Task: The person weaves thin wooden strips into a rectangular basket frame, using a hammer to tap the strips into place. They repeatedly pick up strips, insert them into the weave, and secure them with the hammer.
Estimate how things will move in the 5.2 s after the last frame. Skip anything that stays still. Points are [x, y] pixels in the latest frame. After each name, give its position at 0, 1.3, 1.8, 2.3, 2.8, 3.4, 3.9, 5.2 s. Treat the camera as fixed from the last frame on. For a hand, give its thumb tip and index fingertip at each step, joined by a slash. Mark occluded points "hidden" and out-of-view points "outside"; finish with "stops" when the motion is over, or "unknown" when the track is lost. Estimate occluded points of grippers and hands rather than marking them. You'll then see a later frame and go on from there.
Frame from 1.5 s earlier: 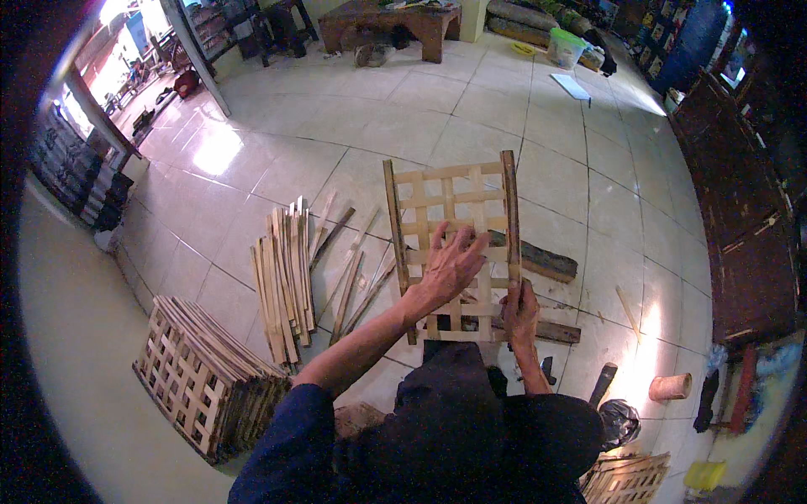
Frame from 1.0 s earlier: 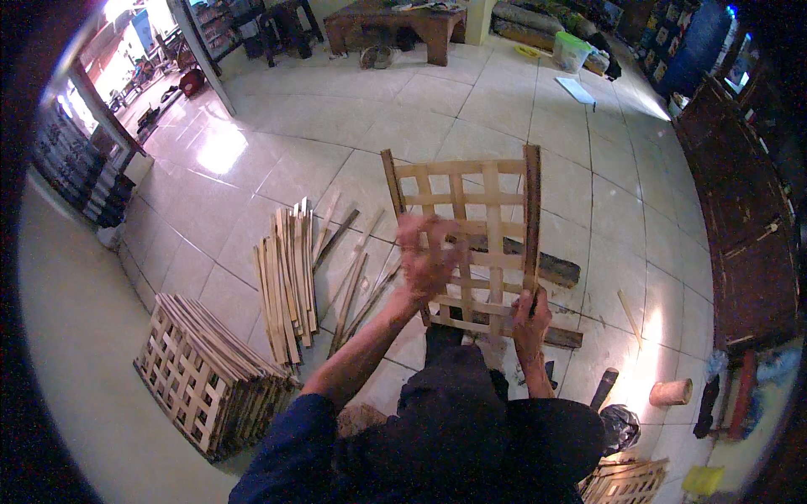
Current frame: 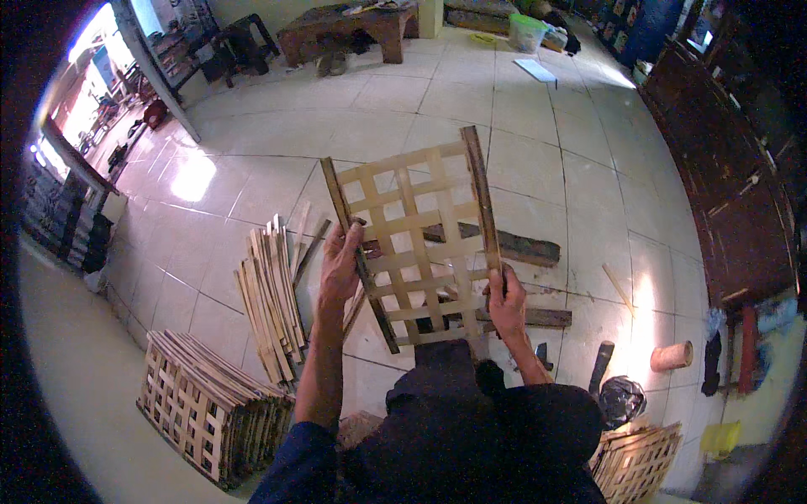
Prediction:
woven bamboo panel with dark edge rails: [416, 242] [186, 420] [177, 412] [187, 403] stops
woven bamboo lattice panel: [641, 466] [641, 466] [641, 466] [641, 466] [641, 466] [641, 477] [695, 353] [486, 276]
left hand: [357, 227]/[363, 220] [124, 418]/[117, 423] [184, 369]/[163, 356] [274, 300]/[262, 290] [314, 286]/[310, 275] [449, 305]/[453, 278] [455, 328]/[471, 306] [428, 265]/[429, 266]
right hand: [494, 273]/[496, 268] [473, 314]/[472, 306] [481, 318]/[480, 313] [490, 326]/[489, 320] [537, 347]/[538, 342] [643, 445]/[650, 449] [659, 377]/[671, 364] [546, 308]/[554, 297]

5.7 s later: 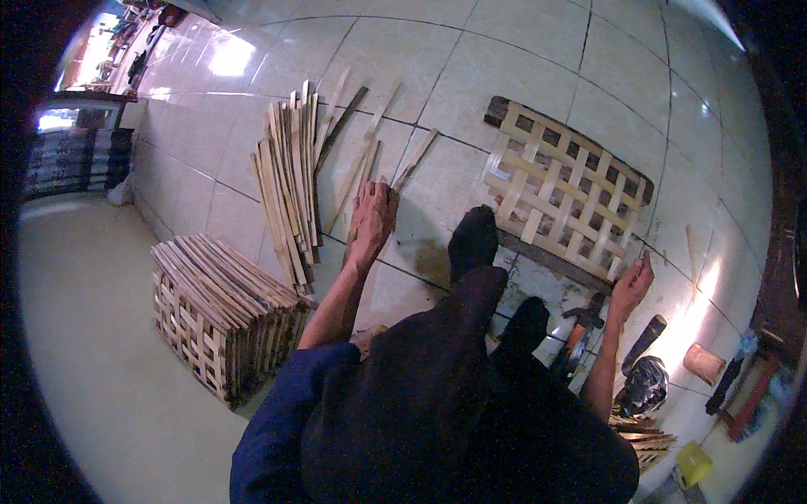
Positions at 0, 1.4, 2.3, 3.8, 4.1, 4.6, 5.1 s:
thin pale bamboo strip: [401, 180] [522, 246] [546, 211] [527, 254] [537, 252] [533, 251] [524, 248]
flat light bamboo strip: [366, 149] [366, 149] [368, 141] [380, 218] stops
left hand: [394, 198]/[385, 191] [492, 159]/[488, 150] [359, 185]/[348, 178] [507, 151]/[502, 150] [504, 157]/[498, 158] [502, 159]/[497, 158] [499, 169]/[490, 168]
right hand: [637, 262]/[647, 251] [599, 288]/[593, 283] [633, 268]/[624, 260] [598, 290]/[588, 287] [602, 284]/[590, 281] [611, 289]/[609, 290] [611, 275]/[616, 274]

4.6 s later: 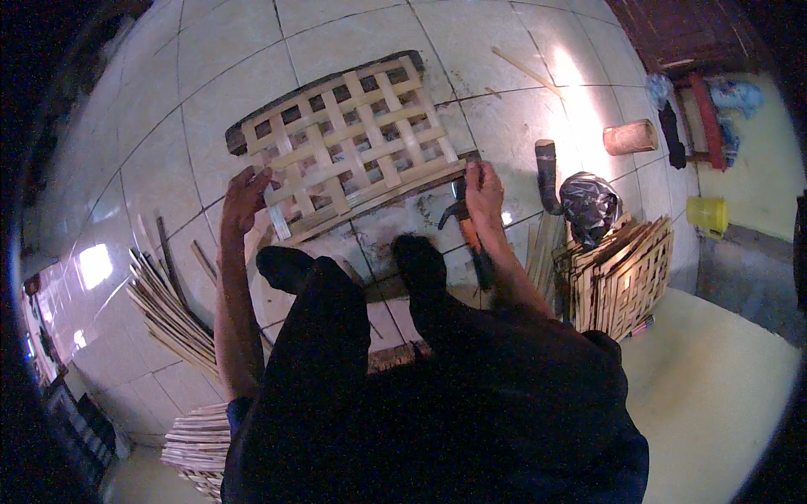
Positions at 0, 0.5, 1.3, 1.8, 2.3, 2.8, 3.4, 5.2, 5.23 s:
woven bamboo lattice panel: [347, 145] [351, 145] [350, 146] [354, 145] [348, 145] [346, 148] [331, 121] stops
thin pale bamboo strip: [378, 199] [374, 202] [375, 203] [381, 201] [372, 201] [375, 202] [395, 184] [337, 223] [339, 219]
left hand: [270, 170]/[272, 171] [279, 177]/[277, 182] [278, 201]/[266, 190] [284, 241]/[276, 224] [281, 197]/[277, 198] [285, 200]/[285, 206] [211, 249]/[192, 252] [217, 316]/[225, 320] [216, 319]/[223, 322]
right hand: [466, 165]/[468, 166] [457, 153]/[463, 147] [459, 176]/[468, 152] [462, 181]/[466, 157] [453, 147]/[460, 142] [452, 149]/[460, 144] [455, 119]/[458, 114] [425, 183]/[420, 164] [424, 182]/[419, 164]

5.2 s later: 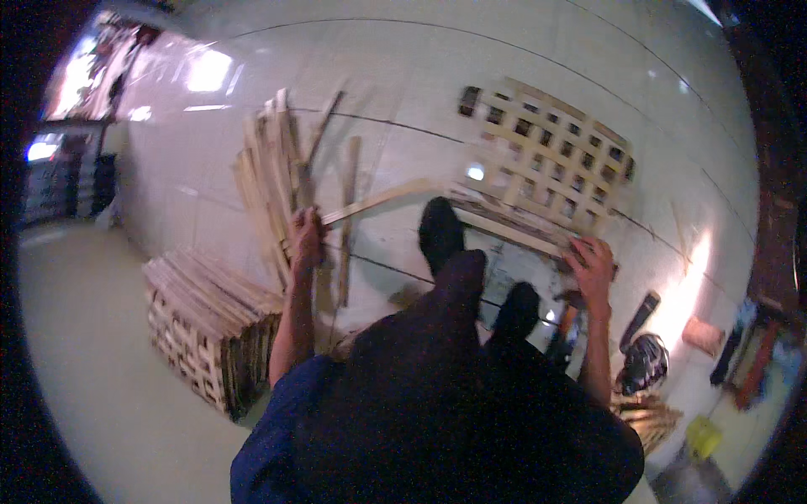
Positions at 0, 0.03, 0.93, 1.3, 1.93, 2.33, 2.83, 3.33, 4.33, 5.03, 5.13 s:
woven bamboo lattice panel: [552, 157] [552, 157] [552, 157] [552, 157] [552, 157] [552, 157] [552, 157] [552, 157] [538, 150] [562, 129] [558, 142]
thin pale bamboo strip: [507, 232] [512, 231] [665, 214] [682, 249] [682, 249] [682, 249] [682, 249] hidden hidden hidden hidden
pale split bamboo slat: [306, 208] [303, 202] [478, 118] [538, 217] [540, 217] [543, 213] [537, 168] [543, 209] [524, 213] [508, 219] [507, 219]
bamboo slat with dark back: hidden hidden hidden hidden [635, 240] [633, 229] [657, 223] [675, 252] stops
left hand: [317, 205]/[320, 213] [314, 205]/[317, 213] [419, 161]/[424, 142] [478, 204]/[490, 186] [497, 209]/[494, 205] [493, 200]/[494, 187] [484, 171]/[489, 152] [508, 204]/[516, 189] [468, 125]/[467, 125] [482, 100]/[486, 108] [482, 112]/[485, 120]
right hand: [569, 254]/[576, 239] [569, 254]/[575, 238] [635, 256]/[638, 258] [616, 251]/[619, 244] [607, 241]/[612, 231] [618, 245]/[623, 233] [643, 283]/[646, 281] [620, 244]/[619, 241] [579, 270]/[588, 253] [577, 262]/[574, 243] [578, 260]/[578, 242]

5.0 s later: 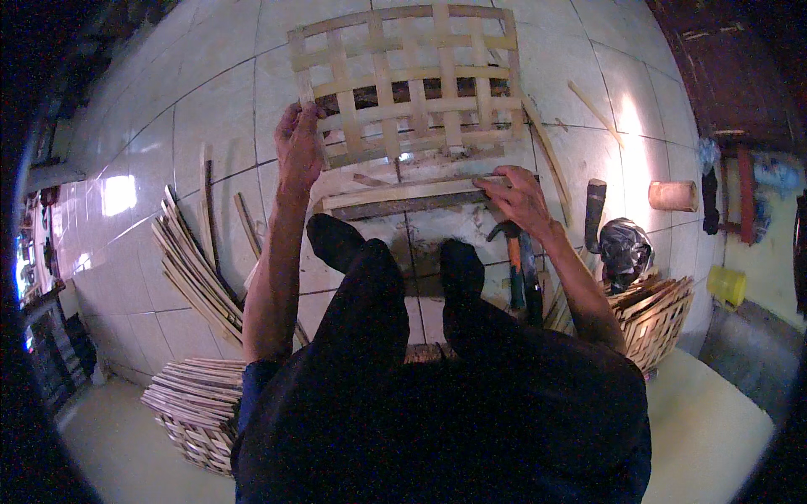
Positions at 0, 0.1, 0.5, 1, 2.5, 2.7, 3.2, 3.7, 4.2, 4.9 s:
woven bamboo lattice panel: [410, 82] [413, 95] [421, 123] [418, 134] [415, 134] [421, 133] [418, 136] [418, 133] stops
bamboo slat with dark back: [549, 149] [549, 149] [549, 149] [549, 149] [549, 149] [549, 149] [549, 149] [549, 149] [552, 131] [490, 144]
left hand: [309, 106]/[318, 111] [316, 117]/[324, 121] [326, 138]/[331, 139] [329, 137]/[334, 137] [330, 148]/[332, 153] [334, 151]/[333, 155] [338, 155]/[338, 157] [342, 156]/[345, 152] [326, 156]/[329, 154] [396, 161]/[406, 129]
right hand: [494, 197]/[479, 182] [494, 194]/[483, 178] [524, 164]/[525, 160] [514, 167]/[517, 166] [527, 158]/[527, 160] [536, 160]/[534, 161] [515, 166]/[517, 166] [519, 166]/[520, 167] [551, 161]/[562, 154] [511, 161]/[511, 157]

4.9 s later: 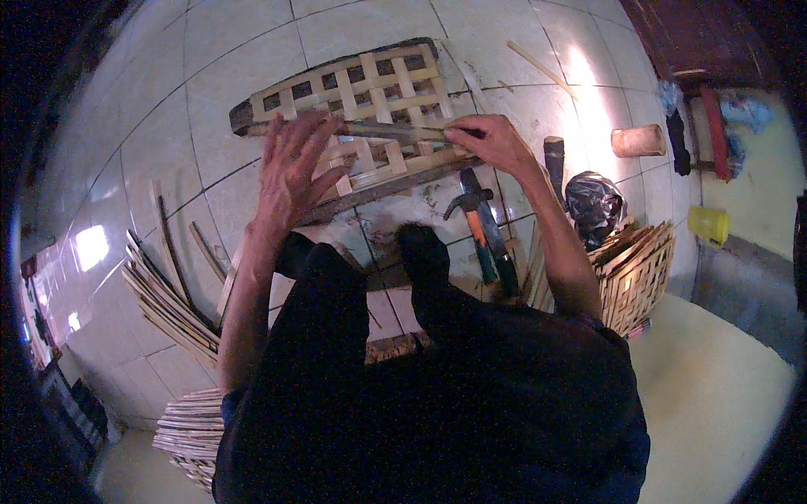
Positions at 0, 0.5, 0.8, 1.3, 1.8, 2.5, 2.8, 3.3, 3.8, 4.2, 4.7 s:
bamboo slat with dark back: [366, 129] [368, 172] [374, 175] [369, 170] [326, 122] [374, 169] [371, 178] [376, 167] [373, 175] stops
left hand: [332, 158]/[334, 124] [344, 194]/[344, 171] [345, 196]/[345, 174] [334, 190]/[338, 167] [318, 97]/[330, 91] [373, 181]/[372, 159] [370, 191]/[367, 168] [366, 183]/[363, 160] [364, 190]/[360, 169] [365, 191]/[364, 169] unknown
right hand: [456, 134]/[457, 129] [458, 131]/[462, 125] [470, 135]/[472, 131] [471, 137]/[472, 133] [384, 175]/[379, 170] [491, 133]/[490, 131] [480, 143]/[481, 139] [482, 136]/[481, 135] [477, 148]/[477, 146] stops

